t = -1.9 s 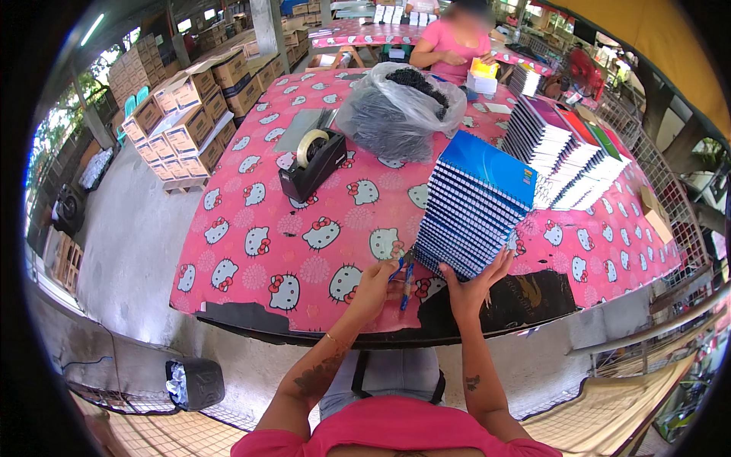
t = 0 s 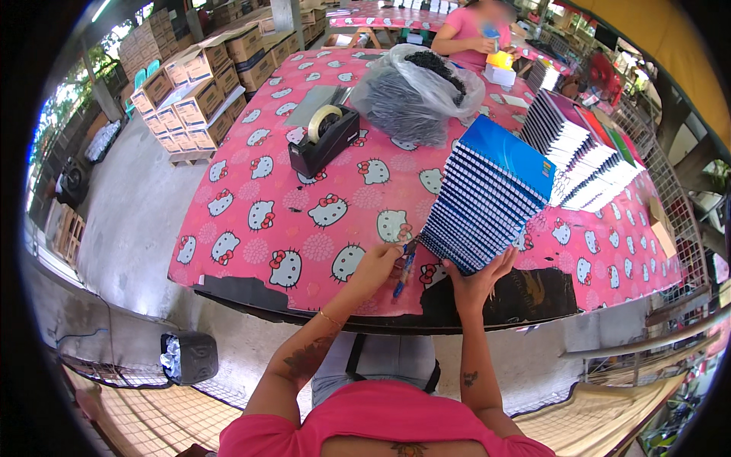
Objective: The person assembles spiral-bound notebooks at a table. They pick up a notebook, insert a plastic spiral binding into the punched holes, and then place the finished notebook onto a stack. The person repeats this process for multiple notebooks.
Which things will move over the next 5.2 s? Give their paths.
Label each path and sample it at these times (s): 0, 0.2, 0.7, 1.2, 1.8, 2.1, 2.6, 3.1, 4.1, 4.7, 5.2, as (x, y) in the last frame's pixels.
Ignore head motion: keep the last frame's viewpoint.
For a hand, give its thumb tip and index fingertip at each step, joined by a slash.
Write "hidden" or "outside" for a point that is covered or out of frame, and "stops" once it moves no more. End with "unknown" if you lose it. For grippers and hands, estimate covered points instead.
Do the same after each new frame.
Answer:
blue-handled cutting pliers: (405, 262) (408, 255) (406, 256) (404, 257) (409, 246) (404, 255) (408, 242) (351, 210) (351, 210) (340, 216) (338, 203)
stack of blue spiral notebooks: (484, 198) (484, 198) (484, 198) (484, 198) (484, 198) (484, 198) (484, 198) (484, 198) (505, 201) (500, 195) (500, 195)
left hand: (401, 248)/(408, 253) (399, 241)/(409, 252) (398, 241)/(406, 249) (402, 243)/(405, 253) (404, 244)/(401, 247) (399, 240)/(404, 251) (400, 245)/(394, 243) (336, 204)/(332, 191) (451, 208)/(455, 221) (393, 202)/(385, 185) (342, 210)/(336, 194)
right hand: (447, 262)/(509, 245) (447, 258)/(509, 242) (447, 260)/(507, 239) (448, 263)/(504, 240) (447, 265)/(502, 240) (448, 264)/(502, 240) (460, 268)/(520, 247) unknown

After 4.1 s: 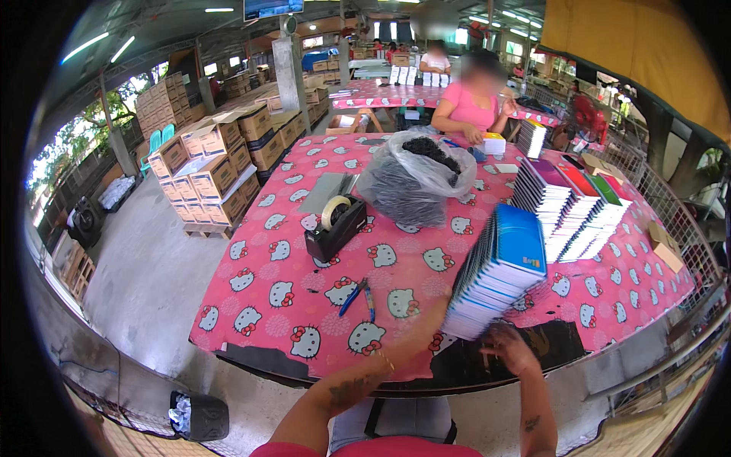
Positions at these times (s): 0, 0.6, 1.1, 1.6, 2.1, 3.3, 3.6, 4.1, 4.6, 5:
blue-handled cutting pliers: (362, 294) (353, 299) (350, 287) (416, 287) (409, 283) (460, 274) (462, 275) (462, 279) stops
left hand: (452, 285)/(458, 296) (400, 284)/(392, 270) (355, 294)/(349, 280) (423, 277)/(437, 273) (423, 282)/(430, 269) (455, 264)/(465, 267) stops
right hand: (495, 331)/(489, 323) (451, 324)/(448, 314) (502, 328)/(500, 320) (429, 236)/(431, 223) (425, 222)/(426, 210) (447, 225)/(447, 217) (447, 230)/(445, 222) (442, 216)/(442, 211) (438, 233)/(452, 226) (438, 240)/(446, 232)

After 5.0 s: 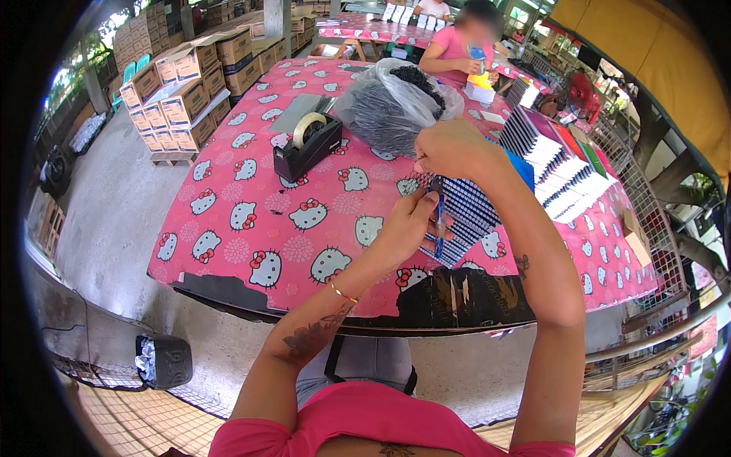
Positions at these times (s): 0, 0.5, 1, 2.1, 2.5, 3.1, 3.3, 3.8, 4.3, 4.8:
blue-handled cutting pliers: (437, 211) (437, 214) (433, 212) (432, 224) (426, 217) (424, 224) (423, 225) (425, 225) (424, 229) (422, 230)
left hand: (434, 192)/(442, 201) (433, 198)/(441, 208) (435, 198)/(440, 207) (430, 210)/(436, 217) (426, 204)/(433, 209) (422, 211)/(430, 217) stops
right hand: (420, 165)/(430, 159) (426, 171)/(431, 160) (432, 173)/(432, 164) (428, 167)/(425, 164) (422, 175)/(424, 167) (418, 175)/(417, 173) (410, 178)/(410, 177) (416, 178)/(416, 176) (411, 183)/(411, 182) (416, 184)/(416, 182)

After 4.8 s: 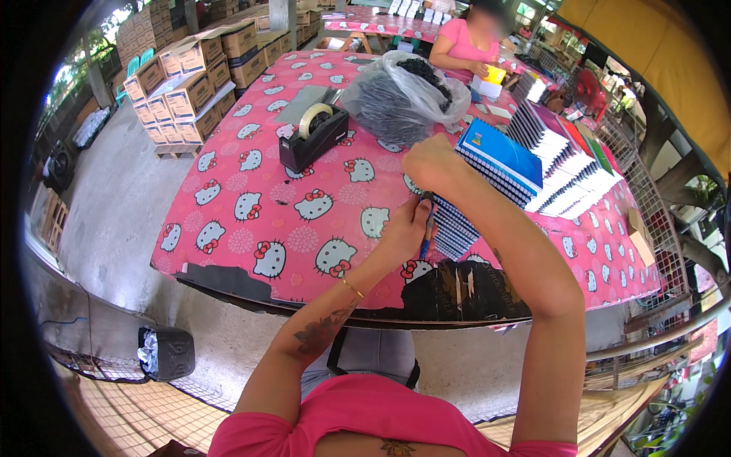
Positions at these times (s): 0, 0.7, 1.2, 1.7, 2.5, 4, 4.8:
blue-handled cutting pliers: (428, 222) (428, 229) (425, 229) (423, 230) (419, 228) (418, 231) (418, 240)
left hand: (428, 203)/(435, 208) (425, 213)/(430, 220) (422, 214)/(427, 222) (422, 216)/(427, 223) (419, 214)/(424, 218) (419, 219)/(424, 222) (419, 229)/(423, 232)
right hand: (422, 175)/(422, 173) (416, 175)/(416, 172) (416, 180)/(415, 177) (415, 182)/(414, 180) (412, 187)/(409, 184) (408, 189)/(407, 187) (407, 191)/(404, 190)

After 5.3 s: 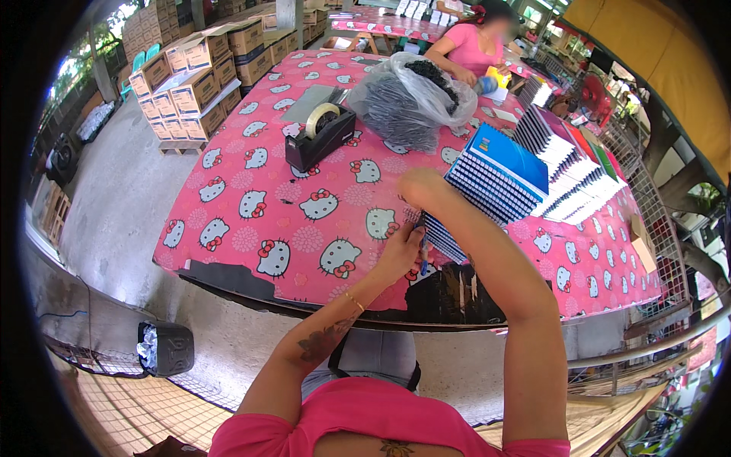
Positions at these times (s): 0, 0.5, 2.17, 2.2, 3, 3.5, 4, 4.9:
left hand: (421, 227)/(425, 234) (419, 233)/(424, 239) (415, 234)/(420, 238) (416, 234)/(421, 239) (416, 237)/(421, 245) stops
right hand: (415, 198)/(410, 193) (412, 201)/(407, 198) (396, 199)/(394, 197) (398, 200)/(396, 198) (404, 210)/(402, 208) (405, 210)/(402, 207) (404, 214)/(402, 212) (406, 217)/(403, 215)

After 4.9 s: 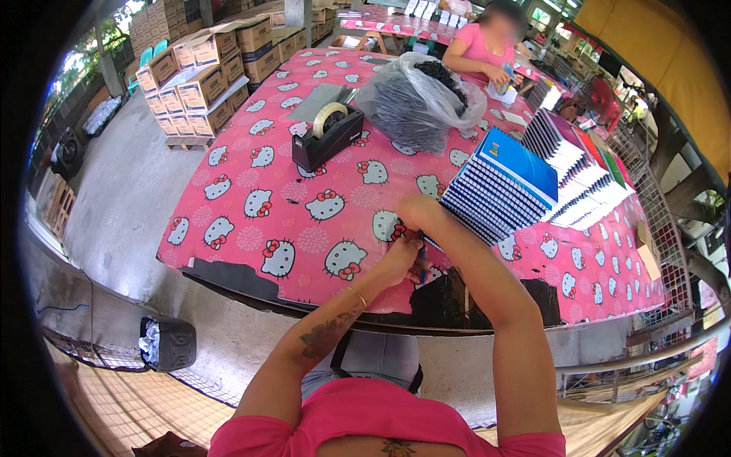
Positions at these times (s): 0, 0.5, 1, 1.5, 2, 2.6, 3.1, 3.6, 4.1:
blue-handled cutting pliers: (421, 254) (420, 256) (418, 254) (321, 207) (314, 197) stops
bunch of black coil offcuts: hidden hidden hidden (376, 168) (421, 75) hidden hidden hidden hidden
left hand: (420, 240)/(423, 251) (417, 242)/(421, 253) (417, 241)/(422, 250) (323, 194)/(327, 200) (322, 199)/(322, 200) stops
right hand: (413, 219)/(410, 217) (412, 222)/(409, 219) (411, 226)/(407, 219) (371, 159)/(374, 157) (450, 65)/(443, 66) (460, 59)/(457, 59) (449, 97)/(466, 107) (474, 97)/(488, 98) (483, 60)/(488, 61)

